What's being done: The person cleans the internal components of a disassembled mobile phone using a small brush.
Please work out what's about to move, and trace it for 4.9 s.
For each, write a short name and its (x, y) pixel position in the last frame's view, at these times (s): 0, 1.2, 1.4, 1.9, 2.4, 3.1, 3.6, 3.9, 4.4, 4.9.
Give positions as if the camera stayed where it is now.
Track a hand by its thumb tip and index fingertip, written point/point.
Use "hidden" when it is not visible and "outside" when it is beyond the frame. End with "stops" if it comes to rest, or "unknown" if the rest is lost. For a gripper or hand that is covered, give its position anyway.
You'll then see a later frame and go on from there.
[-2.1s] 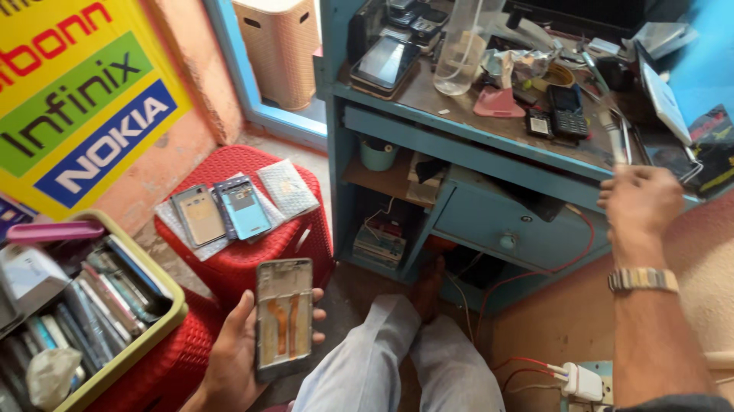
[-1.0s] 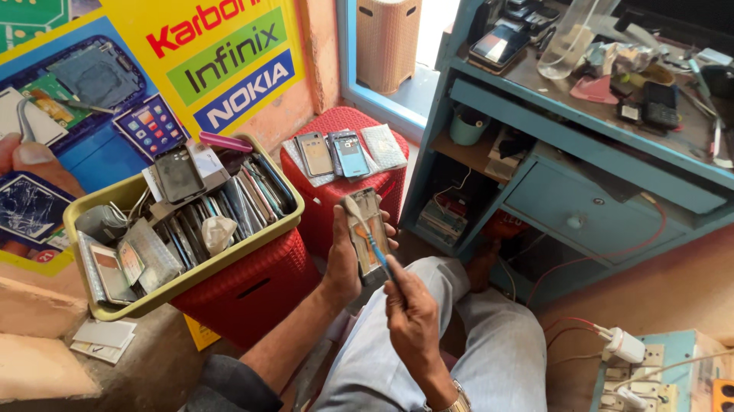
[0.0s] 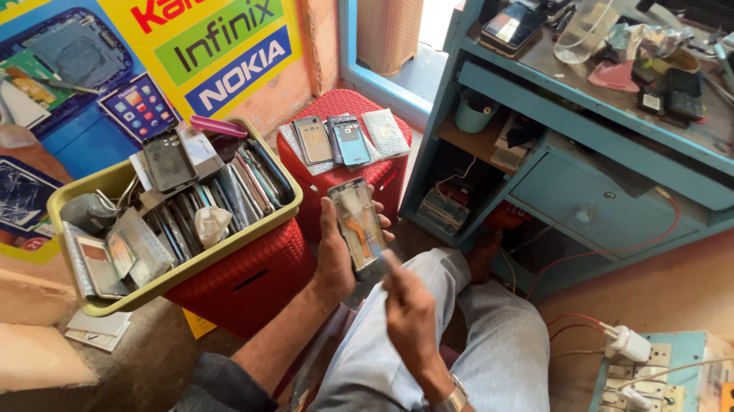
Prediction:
disassembled phone with orange flex cables: (360, 228) (364, 231) (373, 239) (376, 244) (373, 243) (366, 237) (368, 235) (361, 231) (351, 225) (353, 227)
blue and white toothbrush: (384, 252) (399, 235) (436, 241) (419, 233) (432, 222) (417, 220) (410, 227) (386, 237) stops
left hand: (320, 201)/(372, 199) (325, 197)/(383, 205) (339, 194)/(397, 213) (342, 195)/(401, 226) (336, 195)/(399, 222) (331, 195)/(391, 216) (334, 200)/(387, 217) (318, 196)/(378, 211) (314, 196)/(372, 211) (315, 196)/(372, 206)
right hand: (388, 282)/(388, 252) (416, 271)/(413, 240) (455, 261)/(450, 238) (448, 249)/(435, 228) (459, 236)/(450, 217) (444, 244)/(437, 220) (424, 256)/(424, 230) (406, 268)/(398, 236) (395, 264)/(394, 236) (397, 262)/(397, 234)

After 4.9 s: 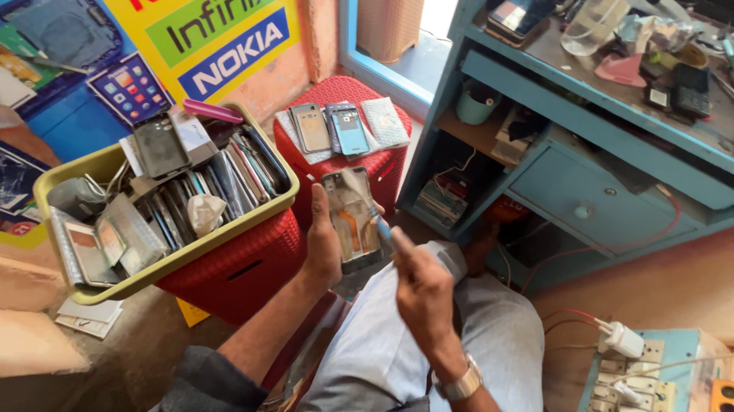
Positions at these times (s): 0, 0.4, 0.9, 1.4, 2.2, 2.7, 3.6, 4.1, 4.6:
disassembled phone with orange flex cables: (352, 221) (351, 216) (337, 206) (336, 210) (367, 229) (366, 243) (368, 245) (374, 237) (366, 229)
blue and white toothbrush: (382, 227) (408, 226) (380, 277) (372, 263) (425, 246) (444, 262) (431, 271) (445, 271) (403, 243)
left hand: (313, 188)/(371, 199) (307, 184)/(368, 196) (285, 180)/(347, 179) (286, 181)/(351, 184) (334, 183)/(392, 211) (353, 191)/(396, 221) (359, 193)/(398, 229) (392, 235)/(393, 220) (375, 210)/(387, 211)
right hand: (396, 257)/(397, 228) (418, 264)/(422, 236) (401, 309)/(397, 286) (388, 292)/(384, 265) (448, 268)/(440, 245) (468, 282)/(457, 256) (456, 295)/(449, 270) (454, 313)/(459, 291) (410, 283)/(416, 256)

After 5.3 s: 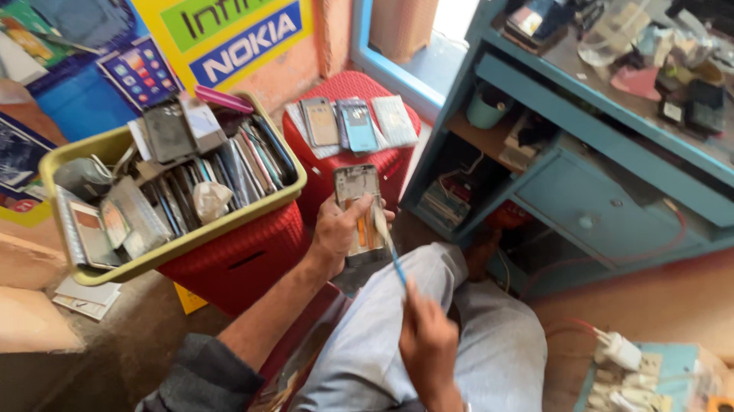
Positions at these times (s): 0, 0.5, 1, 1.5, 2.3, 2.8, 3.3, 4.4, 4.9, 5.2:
disassembled phone with orange flex cables: (362, 215) (355, 205) (358, 206) (351, 204) (340, 203) (332, 197) (333, 198) (361, 208) (359, 210) (354, 208)
blue and white toothbrush: (398, 265) (398, 248) (401, 237) (399, 251) (378, 221) (412, 278) (380, 268) (384, 231) (397, 226) (375, 237)
left hand: (366, 197)/(375, 198) (364, 190)/(374, 187) (365, 193)/(377, 189) (358, 191)/(371, 183) (346, 184)/(356, 175) (327, 176)/(339, 171) (329, 177)/(343, 173) (373, 202)/(378, 194) (371, 202)/(379, 197) (365, 197)/(372, 187)
right hand: (406, 300)/(410, 275) (405, 287)/(410, 259) (406, 273)/(412, 247) (405, 288)/(412, 264) (389, 259)/(392, 233) (421, 313)/(423, 288) (406, 304)/(405, 278) (407, 261)/(410, 234) (412, 260)/(418, 235) (393, 266)/(398, 242)

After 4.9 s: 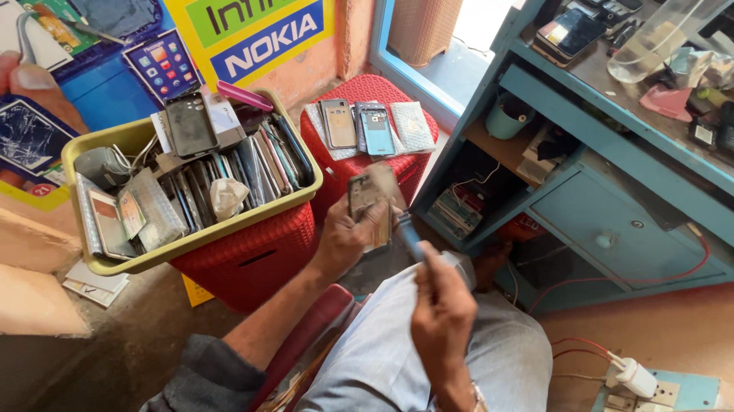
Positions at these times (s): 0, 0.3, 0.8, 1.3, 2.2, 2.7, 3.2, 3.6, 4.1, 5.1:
disassembled phone with orange flex cables: (369, 213) (364, 211) (361, 217) (347, 211) (333, 204) (332, 201) (342, 209) (345, 211) (353, 216) (369, 235)
blue and white toothbrush: (408, 231) (385, 241) (371, 228) (367, 234) (366, 274) (392, 291) (367, 270) (372, 283) (380, 244) (403, 237)
left hand: (382, 205)/(390, 200) (376, 200)/(383, 190) (327, 173)/(368, 182) (322, 170)/(350, 168) (286, 161)/(320, 158) (282, 162)/(321, 159) (298, 163)/(339, 155) (303, 166)/(346, 157) (317, 173)/(359, 159) (340, 172)/(397, 214)
right hand: (422, 266)/(430, 241) (402, 272)/(409, 247) (380, 268)/(385, 238) (380, 271)/(382, 242) (384, 312)/(384, 289) (396, 320)/(394, 298) (384, 309)/(381, 276) (388, 322)/(381, 288) (390, 289)/(389, 257) (433, 254)/(424, 230)

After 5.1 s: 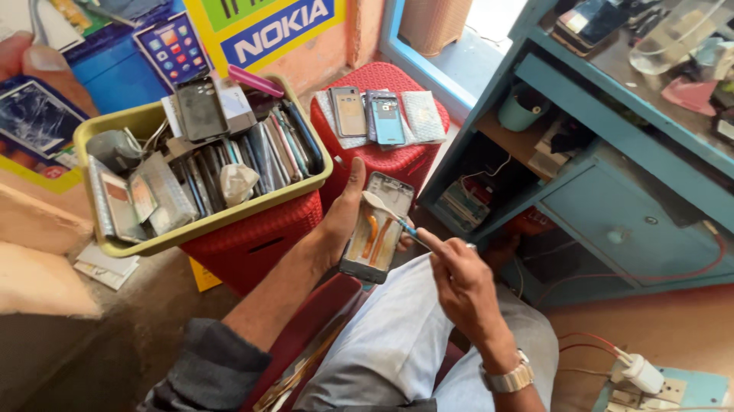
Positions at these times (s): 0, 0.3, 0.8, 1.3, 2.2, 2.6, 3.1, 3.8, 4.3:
disassembled phone with orange flex cables: (376, 228) (370, 231) (369, 229) (372, 230) (429, 240) (428, 246) (425, 255) (420, 250) (422, 242)
blue and white toothbrush: (411, 230) (428, 209) (418, 217) (416, 227) (494, 198) (490, 204) (487, 210) (470, 257) (414, 269)
left hand: (348, 163)/(404, 207) (345, 163)/(403, 204) (345, 165)/(399, 210) (349, 165)/(403, 212) (409, 243)/(426, 238) (409, 234)/(430, 241) (416, 248)/(435, 254) (409, 256)/(428, 245) (413, 243)/(413, 249)
right hand: (441, 248)/(432, 223) (446, 241)/(438, 215) (438, 245)/(428, 219) (438, 244)/(433, 219) (483, 218)/(477, 244) (479, 232)/(469, 250) (486, 245)/(469, 245) (479, 274)/(482, 255) (411, 279)/(408, 270)

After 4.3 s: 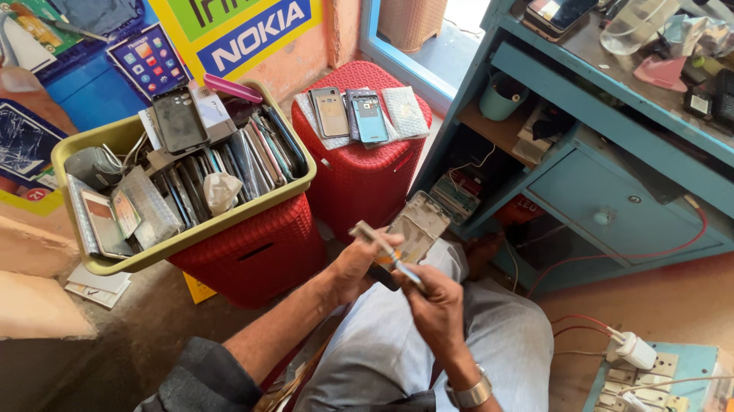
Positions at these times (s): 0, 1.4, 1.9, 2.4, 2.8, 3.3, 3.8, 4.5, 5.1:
disassembled phone with orange flex cables: (408, 238) (394, 236) (392, 237) (395, 235) (396, 236) (393, 232) (390, 230) stops
blue and white toothbrush: (401, 265) (428, 261) (446, 250) (453, 213) (439, 228) (474, 217) (461, 234) (433, 245) (441, 231)
left hand: (399, 240)/(400, 246) (392, 254)/(401, 229) (390, 254)/(400, 227) (393, 254)/(402, 227) (390, 255)/(402, 226) (389, 252)/(400, 224) (387, 250)/(395, 217) stops
right hand: (398, 276)/(395, 266) (453, 265)/(448, 251) (454, 262)/(454, 245) (454, 235)/(454, 219) (448, 238)/(451, 222) (473, 233)/(476, 218) (467, 244)/(469, 227) (442, 260)/(443, 242) (447, 254)/(441, 235)

